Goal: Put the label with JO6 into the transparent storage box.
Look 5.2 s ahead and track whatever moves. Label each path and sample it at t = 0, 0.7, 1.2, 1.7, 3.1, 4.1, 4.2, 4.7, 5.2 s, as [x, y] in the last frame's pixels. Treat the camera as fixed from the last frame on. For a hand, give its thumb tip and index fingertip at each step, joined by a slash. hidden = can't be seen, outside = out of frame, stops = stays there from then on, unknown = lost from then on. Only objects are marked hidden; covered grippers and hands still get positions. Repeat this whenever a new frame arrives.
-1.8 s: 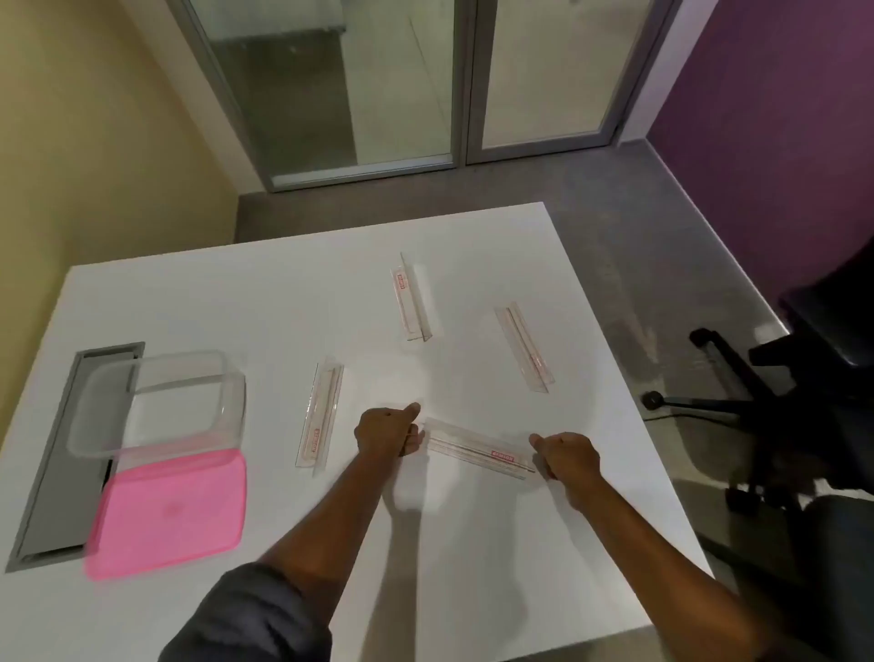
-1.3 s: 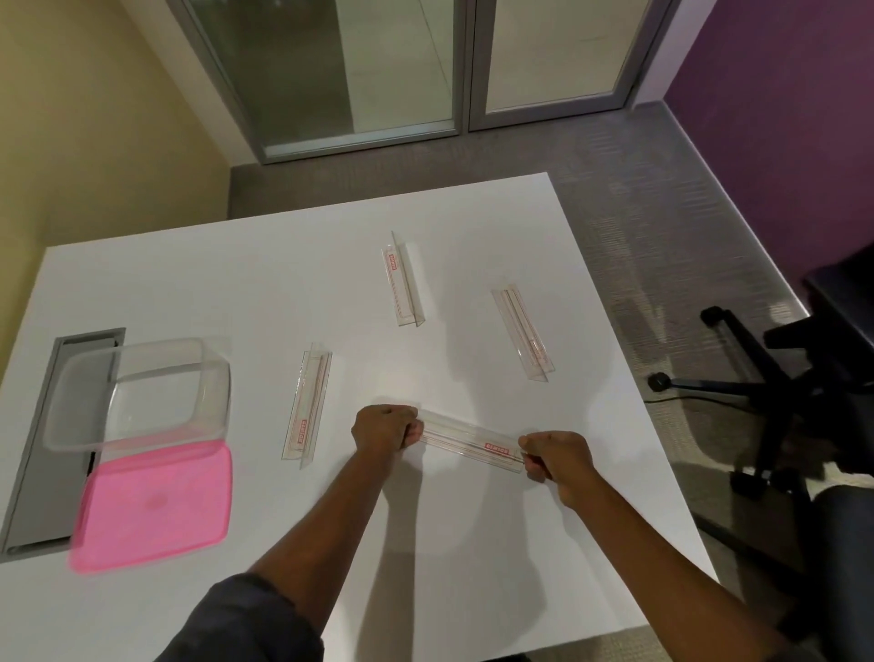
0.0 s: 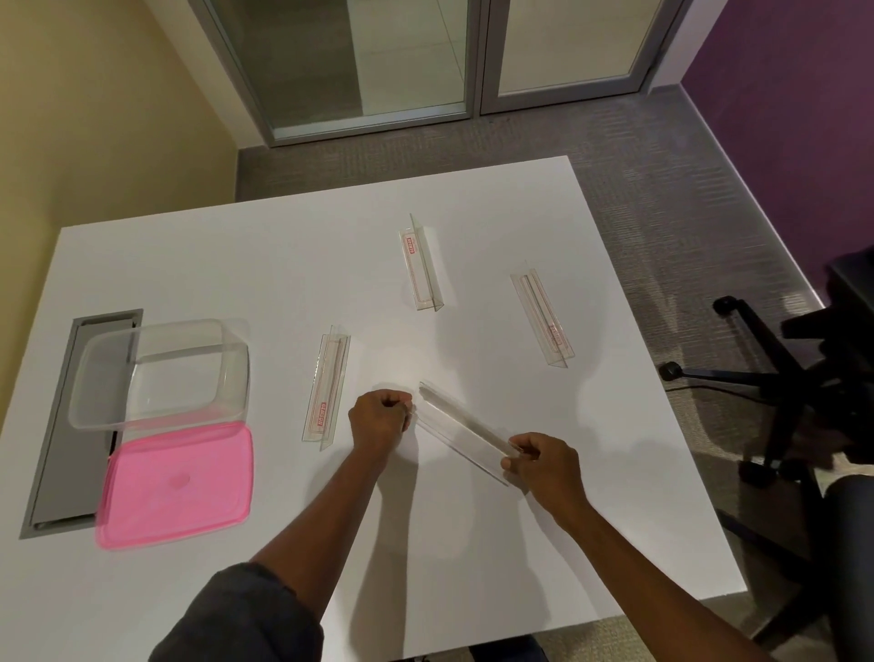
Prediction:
clear label holder marked JO6: [464, 434] [465, 429] [449, 416] [444, 415] [393, 414] [146, 366] [153, 365] [172, 369] [172, 367]
left hand: [400, 411]/[413, 408] [445, 413]/[435, 421] [471, 439]/[448, 418] [434, 443]/[431, 397] [334, 424]/[362, 392] [80, 378]/[111, 349] [93, 380]/[119, 353] [123, 385]/[140, 367] [127, 383]/[140, 360]
right hand: [506, 466]/[512, 449] [490, 474]/[501, 455] [462, 486]/[467, 462] [447, 498]/[447, 460] [432, 423]/[417, 392] [187, 371]/[180, 344] [194, 371]/[188, 350] [225, 374]/[211, 370] [227, 374]/[207, 368]

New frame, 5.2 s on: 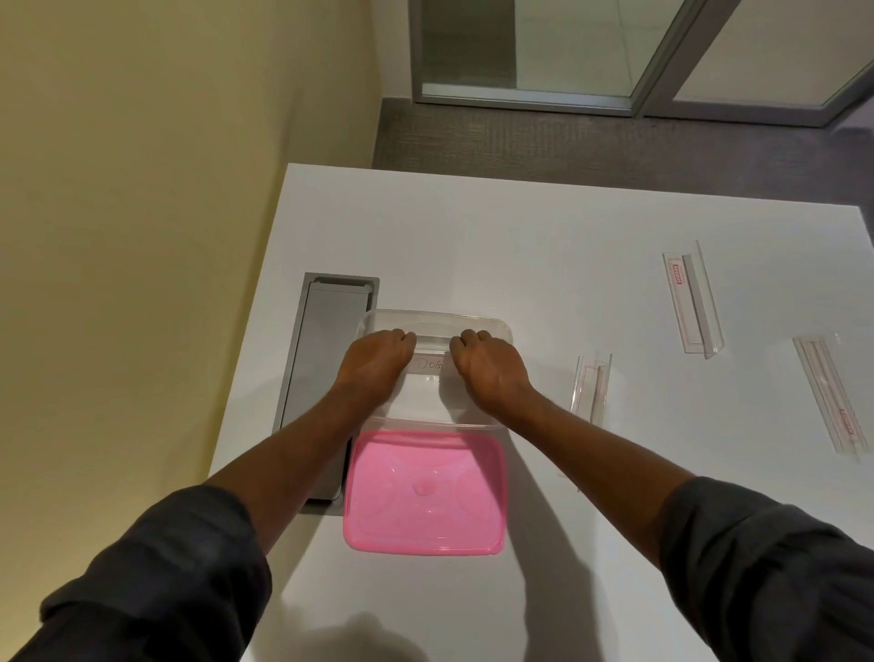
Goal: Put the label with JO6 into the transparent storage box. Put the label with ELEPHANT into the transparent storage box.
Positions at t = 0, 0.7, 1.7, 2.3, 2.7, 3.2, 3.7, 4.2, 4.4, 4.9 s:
clear label holder marked ELEPHANT: [587, 407] [587, 407] [590, 420] [564, 407] [556, 407] [554, 406] [556, 404] [601, 428] [605, 433] [610, 437]
left hand: [384, 367]/[399, 344] [539, 407]/[557, 400] [605, 451]/[602, 445] [549, 434]/[547, 421] [546, 448]/[542, 455] [550, 452]/[537, 430] [566, 451]/[545, 437] [561, 451]/[570, 435] [569, 445]/[578, 430] [565, 440]/[583, 423]
right hand: [495, 383]/[477, 372] [610, 405]/[608, 399] [602, 448]/[620, 463] [571, 432]/[583, 437] [555, 425]/[570, 428] [564, 421]/[574, 431] [615, 433]/[615, 417] [654, 448]/[651, 393] [655, 463]/[647, 427] [665, 453]/[653, 434]

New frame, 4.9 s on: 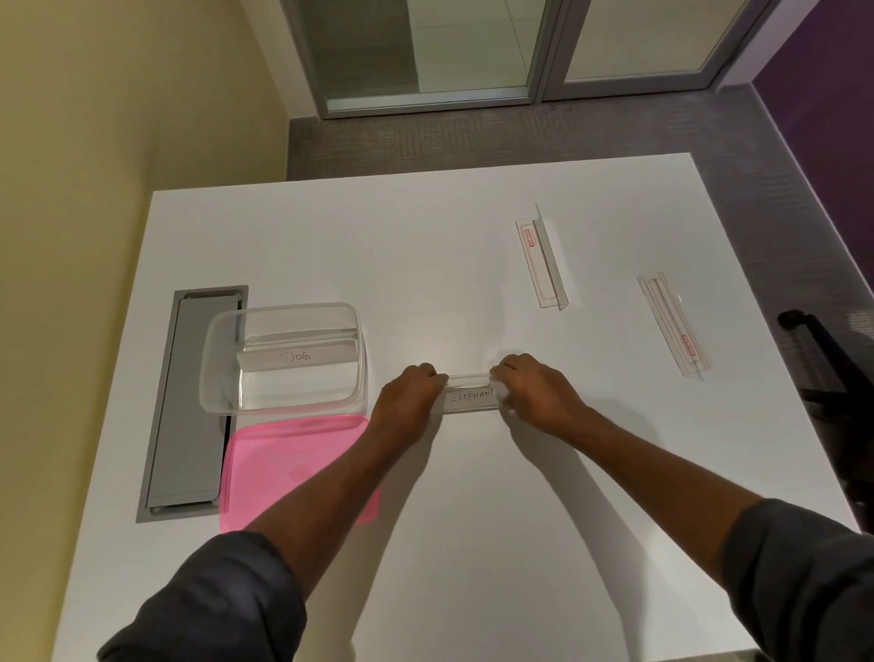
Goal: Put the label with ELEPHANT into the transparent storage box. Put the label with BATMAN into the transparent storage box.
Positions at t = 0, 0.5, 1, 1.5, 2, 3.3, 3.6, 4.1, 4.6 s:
clear label holder marked ELEPHANT: [470, 394] [438, 364] [300, 358] [292, 381] [303, 389] stops
left hand: [417, 403]/[437, 385] [354, 367]/[392, 350] [218, 373]/[255, 342] [232, 389]/[256, 370] [247, 389]/[271, 372] [429, 341]/[437, 343] [555, 354]/[564, 360] [679, 346]/[678, 337] [661, 339]/[681, 308]
right hand: [514, 400]/[505, 385] [492, 371]/[476, 338] [348, 363]/[339, 336] [339, 373]/[332, 363] [340, 372]/[332, 366] [472, 348]/[479, 339] [620, 348]/[622, 344] [705, 338]/[714, 332] [701, 346]/[698, 345]

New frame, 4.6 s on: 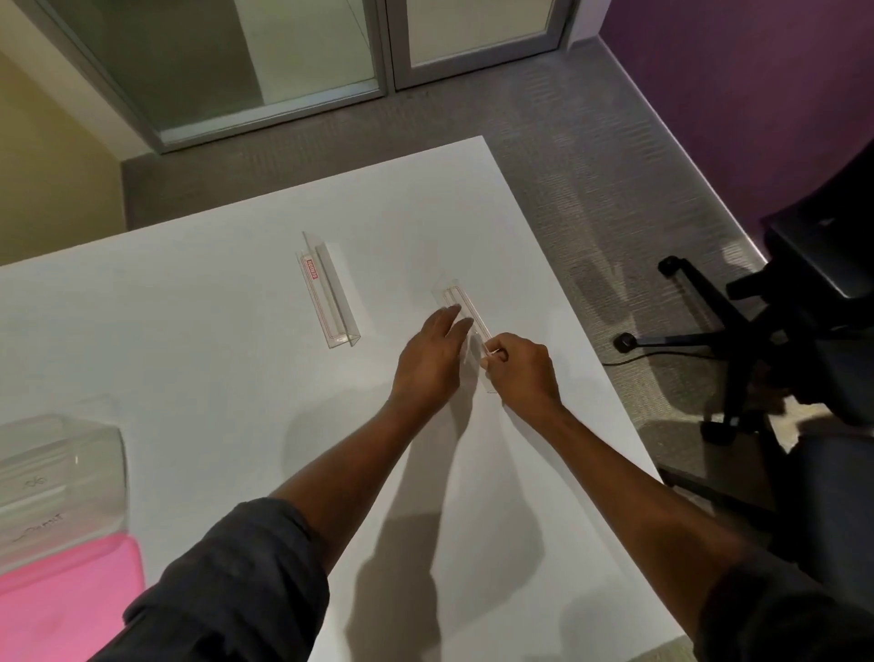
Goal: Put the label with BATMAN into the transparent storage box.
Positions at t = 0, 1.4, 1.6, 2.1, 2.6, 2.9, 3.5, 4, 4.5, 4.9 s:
clear label holder marked BATMAN: [472, 329] [497, 324] [497, 324] [489, 324] [475, 332] [440, 347] [231, 396] outside outside outside
left hand: [448, 360]/[461, 321] [441, 314]/[473, 294] [440, 314]/[472, 294] [437, 324]/[457, 295] [414, 340]/[432, 308] [364, 357]/[387, 329] [110, 443]/[144, 389] outside outside outside
right hand: [492, 357]/[490, 356] [509, 352]/[518, 321] [513, 349]/[519, 315] [521, 344]/[515, 311] [526, 346]/[518, 324] [499, 353]/[487, 332] [309, 392]/[274, 358] [81, 436]/[39, 422] [14, 467]/[1, 447] [55, 455]/[45, 454]

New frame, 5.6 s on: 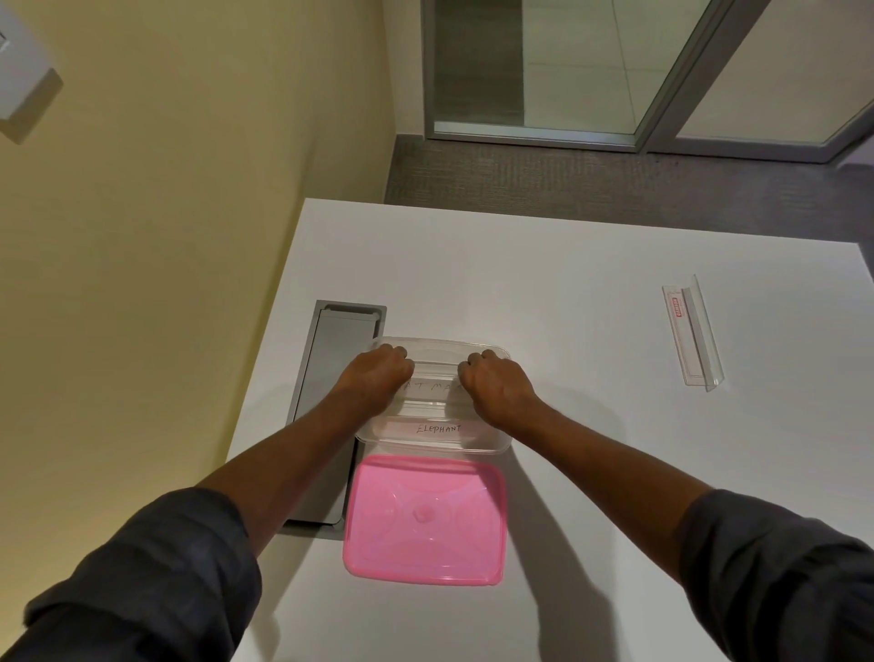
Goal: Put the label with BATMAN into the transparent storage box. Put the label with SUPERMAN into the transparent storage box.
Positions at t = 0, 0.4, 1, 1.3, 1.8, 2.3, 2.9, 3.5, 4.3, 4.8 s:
clear label holder marked SUPERMAN: [694, 334] [694, 334] [694, 334] [694, 334] [694, 333] [692, 327] [661, 328] [657, 328] [687, 359] [674, 377]
left hand: [386, 378]/[397, 372] [459, 357]/[460, 345] [662, 384]/[670, 386] [735, 375]/[734, 378] [738, 362]/[736, 377] [709, 360]/[716, 368] [663, 380]/[675, 378] [704, 360]/[657, 362] [647, 370]/[655, 353] [636, 373]/[648, 356]
right hand: [491, 384]/[477, 382] [509, 376]/[507, 364] [750, 385]/[743, 382] [770, 373]/[754, 374] [731, 370]/[730, 379] [712, 367]/[725, 365] [674, 376]/[694, 366] [679, 387]/[692, 364] [743, 375]/[751, 339] [739, 404]/[721, 373]

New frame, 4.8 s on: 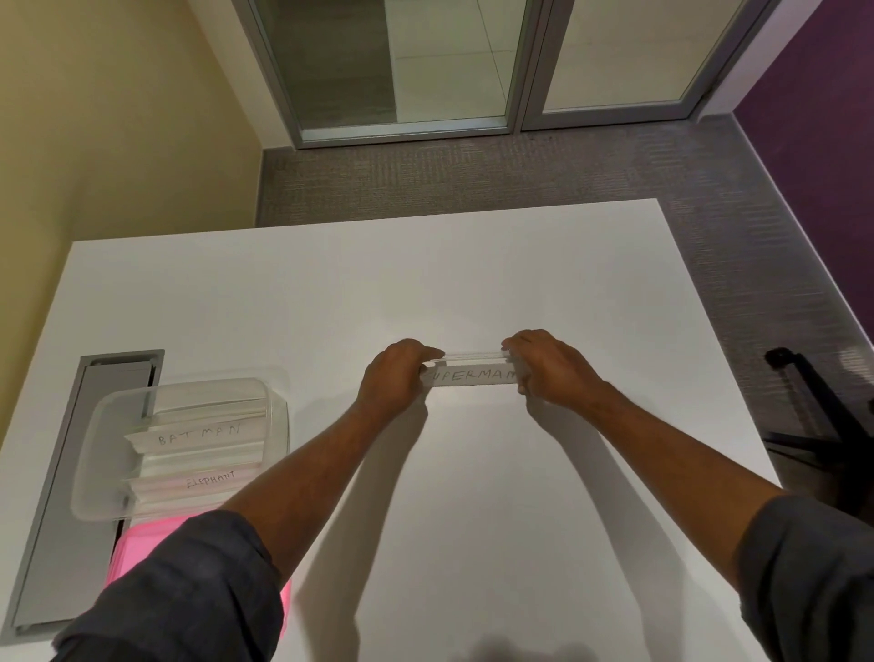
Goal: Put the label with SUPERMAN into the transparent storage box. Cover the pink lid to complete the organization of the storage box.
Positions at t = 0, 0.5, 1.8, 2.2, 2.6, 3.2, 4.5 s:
clear label holder marked SUPERMAN: [472, 370] [471, 381] [167, 460] [185, 469] [200, 473] stops
pink plastic lid: [191, 580] [191, 580] [191, 580] [191, 580] [191, 580] [191, 580] [173, 613]
left hand: [420, 375]/[435, 354] [409, 392]/[425, 374] [70, 482]/[105, 445] [102, 484]/[125, 459] [126, 484]/[141, 458] [28, 479]/[39, 464] outside
right hand: [531, 386]/[514, 357] [527, 396]/[511, 369] [229, 460]/[226, 431] [245, 456]/[244, 446] [257, 453]/[255, 446] [207, 455]/[207, 433] [293, 600]/[263, 571]

